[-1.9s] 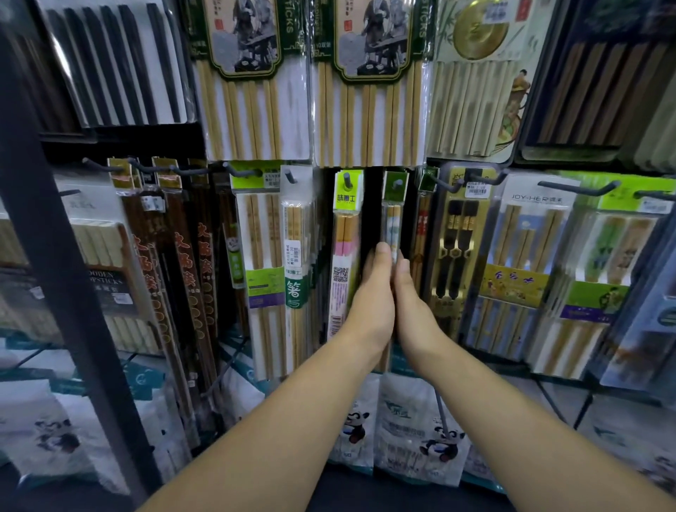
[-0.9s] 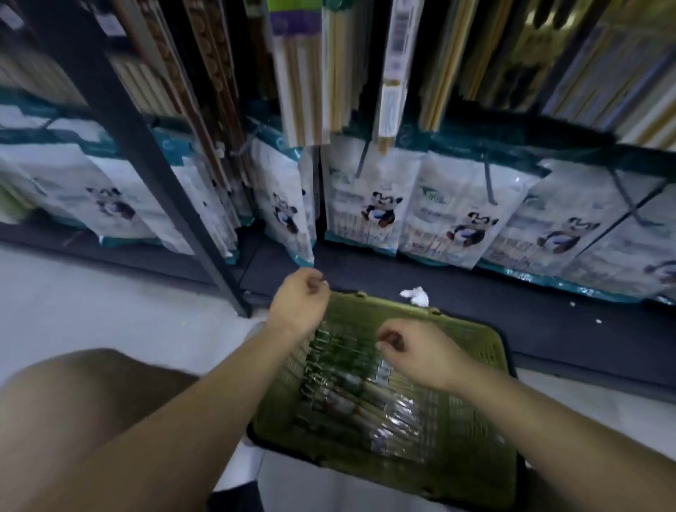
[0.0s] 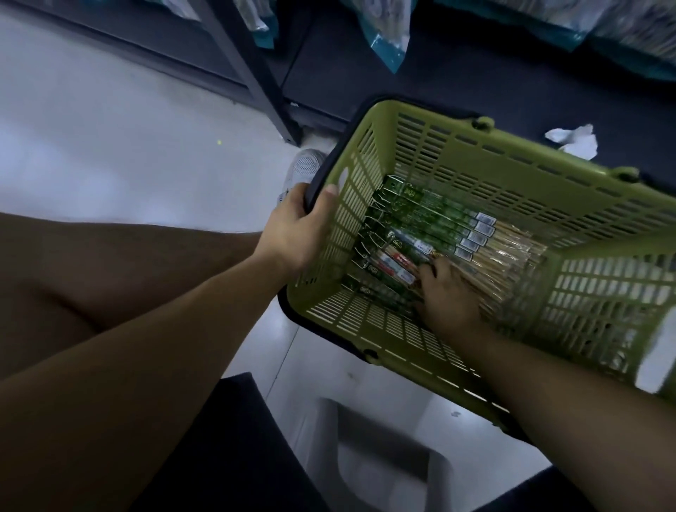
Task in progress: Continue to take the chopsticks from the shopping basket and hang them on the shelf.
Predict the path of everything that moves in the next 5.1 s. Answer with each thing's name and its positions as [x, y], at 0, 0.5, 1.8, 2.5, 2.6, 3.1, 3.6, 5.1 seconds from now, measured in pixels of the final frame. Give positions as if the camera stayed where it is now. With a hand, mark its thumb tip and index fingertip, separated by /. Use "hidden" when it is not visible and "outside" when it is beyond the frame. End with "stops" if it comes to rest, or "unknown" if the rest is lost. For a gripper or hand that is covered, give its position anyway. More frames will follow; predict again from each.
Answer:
bunch of green chopstick packs: [423, 283] [435, 283] [290, 227] [292, 223] [295, 224] [422, 246] hidden hidden
left hand: [334, 182]/[330, 204] [331, 185]/[327, 198] [311, 187]/[310, 209] [310, 185]/[308, 205] [314, 186]/[311, 204] [416, 160]/[452, 183] unknown
right hand: [418, 306]/[422, 270] [427, 296]/[431, 286] [435, 287]/[445, 255] [421, 291]/[427, 280] [420, 288]/[425, 278] [431, 225]/[451, 234] unknown

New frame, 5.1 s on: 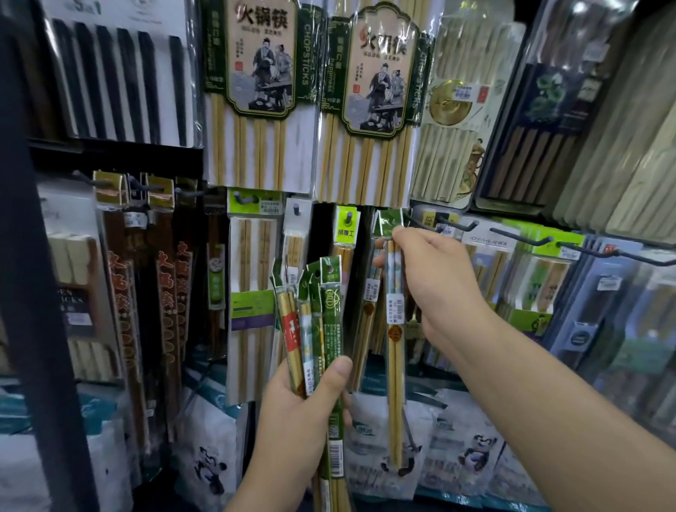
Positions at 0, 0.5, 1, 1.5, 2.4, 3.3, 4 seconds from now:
bunch of green chopstick packs: [322, 391] [320, 384] [322, 384] [312, 386] [310, 389] [307, 400] [306, 400]
blue-label chopstick pack: [395, 336] [393, 336] [364, 306] [364, 306] hidden hidden hidden
green chopstick pack: hidden hidden [335, 384] [376, 342] hidden hidden hidden
left hand: [349, 364]/[337, 370] [344, 352]/[336, 358] [350, 351]/[347, 352] [338, 347]/[339, 357] [339, 349]/[338, 362] [337, 354]/[334, 368] [340, 356]/[333, 377]
right hand: [397, 228]/[373, 248] [396, 235]/[377, 254] [358, 282]/[361, 305] [382, 253]/[379, 264] [390, 237]/[396, 274] [392, 238]/[376, 252] [400, 232]/[400, 262]

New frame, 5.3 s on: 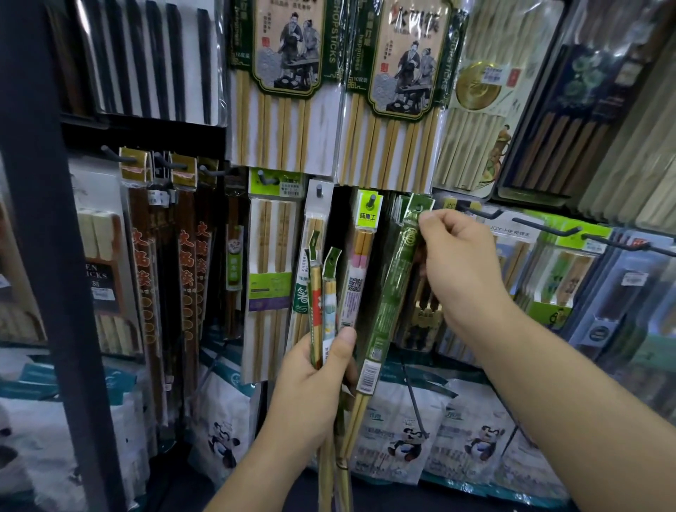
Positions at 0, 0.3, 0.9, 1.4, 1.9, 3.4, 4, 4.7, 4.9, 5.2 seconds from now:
bunch of green chopstick packs: [326, 378] [328, 378] [328, 376] [328, 379] [318, 364] [363, 373] [358, 366] [358, 368] [368, 369] [371, 372]
green chopstick pack: [382, 333] [384, 331] [393, 302] [393, 302] [393, 302] hidden hidden hidden hidden hidden
red-label chopstick pack: hidden hidden hidden [343, 390] [400, 323] [428, 286] stops
blue-label chopstick pack: hidden hidden hidden [331, 375] [327, 364] [435, 371] [473, 335] [452, 300] [465, 296] [465, 296]
red-label chopstick pack: hidden hidden hidden hidden hidden hidden [377, 365] [377, 370] [388, 371] [403, 374]
red-label chopstick pack: hidden hidden hidden hidden hidden hidden [345, 359] [347, 364] [358, 365] [368, 371]
left hand: [348, 329]/[346, 367] [351, 329]/[351, 365] [357, 334]/[356, 347] [350, 333]/[372, 338] [338, 333]/[354, 337] [381, 335]/[388, 352] [370, 331]/[382, 346] [377, 338]/[383, 349] [389, 341]/[398, 354] [401, 347]/[408, 356]
right hand: [427, 212]/[414, 236] [424, 217]/[427, 241] [402, 246]/[396, 271] [355, 288]/[349, 298] [423, 215]/[413, 235] [393, 289]/[397, 304] [447, 246]/[432, 263] [462, 234]/[451, 259] [446, 265]/[432, 281] [414, 278]/[403, 293]

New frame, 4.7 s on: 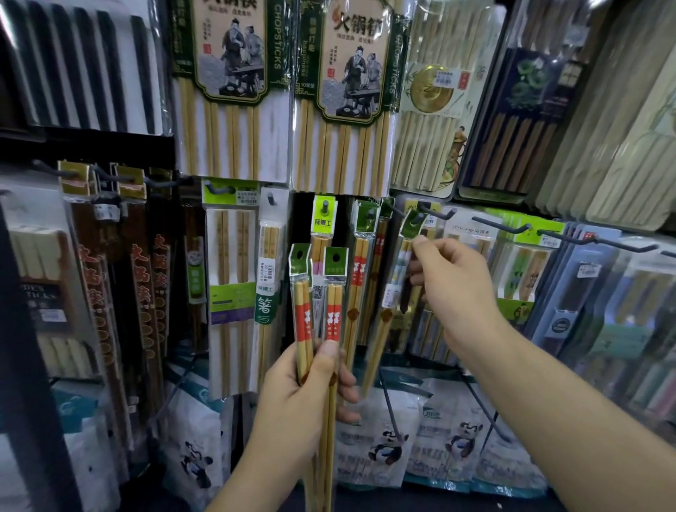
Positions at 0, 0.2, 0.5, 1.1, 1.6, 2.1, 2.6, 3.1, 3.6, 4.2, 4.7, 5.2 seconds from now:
bunch of green chopstick packs: [318, 378] [327, 378] [329, 381] [320, 383] [318, 382] [349, 382] hidden hidden hidden hidden hidden hidden
red-label chopstick pack: [330, 380] [340, 380] [353, 383] [397, 331] [398, 325] [398, 300] [398, 300] [398, 300] [398, 300] hidden hidden hidden
red-label chopstick pack: [306, 375] [316, 375] [326, 381] [320, 383] [318, 382] [349, 382] [367, 370] [407, 330] [407, 327] [393, 317] [402, 318] hidden
green chopstick pack: hidden hidden hidden hidden hidden hidden [341, 391] [332, 393] [335, 388] [340, 390] [381, 368] [403, 328]
left hand: [334, 345]/[345, 355] [346, 349]/[358, 361] [357, 354]/[367, 362] [347, 357]/[358, 363] [349, 355]/[357, 366] [366, 359]/[373, 371] [355, 356]/[368, 363] [335, 354]/[355, 360] [342, 352]/[363, 357] [350, 356]/[365, 339] [389, 338]/[389, 319] [406, 303]/[406, 292]
right hand: [419, 236]/[411, 261] [405, 267]/[392, 284] [370, 283]/[359, 298] [422, 234]/[417, 260] [422, 235]/[416, 268] [359, 289]/[360, 300] [370, 274]/[378, 282] [425, 222]/[418, 243] [424, 222]/[416, 243] [421, 235]/[415, 262] [396, 254]/[392, 278] [426, 218]/[425, 250]

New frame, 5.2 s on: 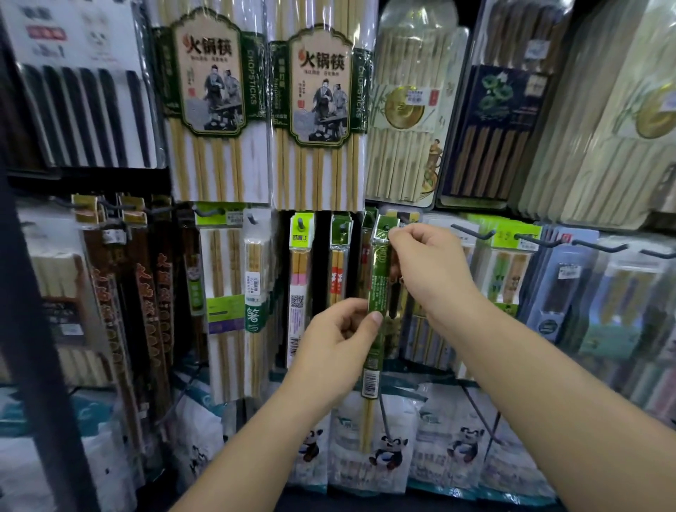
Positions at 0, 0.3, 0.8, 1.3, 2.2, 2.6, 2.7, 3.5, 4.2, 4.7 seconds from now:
red-label chopstick pack: [336, 296] [336, 296] [336, 296] [338, 309] [337, 299] [337, 297] [338, 293] [335, 303] hidden hidden
green chopstick pack: [375, 333] [376, 338] [372, 306] [372, 306] [372, 306] [372, 306] [372, 306] [372, 306] hidden hidden
left hand: [379, 309]/[380, 298] [378, 310]/[382, 305] [344, 273]/[333, 254] [338, 247]/[326, 242] [333, 265]/[327, 260] [333, 278]/[326, 276] [333, 274]/[327, 273] [333, 331]/[322, 319] outside outside
right hand: [395, 229]/[397, 259] [397, 234]/[402, 264] [369, 279]/[369, 285] [340, 299]/[351, 270] [345, 291]/[343, 269] [346, 300]/[341, 280] [345, 294]/[340, 277] [345, 363]/[344, 335] outside outside

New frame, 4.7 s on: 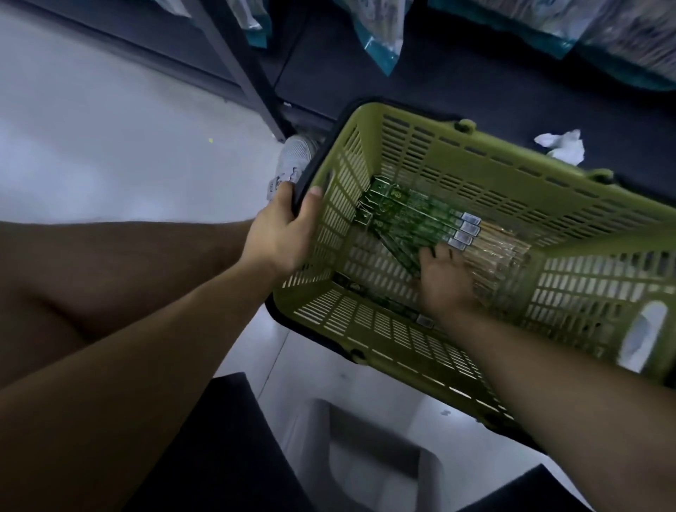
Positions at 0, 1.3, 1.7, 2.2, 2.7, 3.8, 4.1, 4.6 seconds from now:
bunch of mixed chopstick packs: hidden [423, 298] [399, 218] [292, 215] [305, 208] [339, 214] [340, 219] [320, 213]
small bunch of green chopstick packs: hidden hidden hidden hidden [439, 254] [398, 214] [345, 222] [323, 215]
left hand: [316, 183]/[311, 205] [320, 189]/[308, 196] [396, 209]/[384, 221] [315, 164]/[312, 198] [331, 175]/[325, 191] [378, 176]/[366, 189] [367, 190]/[369, 197] [345, 188]/[338, 190]
right hand: [423, 283]/[426, 254] [419, 307]/[416, 293] [388, 244]/[399, 229] [412, 263]/[419, 244] [434, 260]/[430, 239] [389, 226]/[396, 226] [371, 203]/[373, 221] [428, 279]/[435, 246]

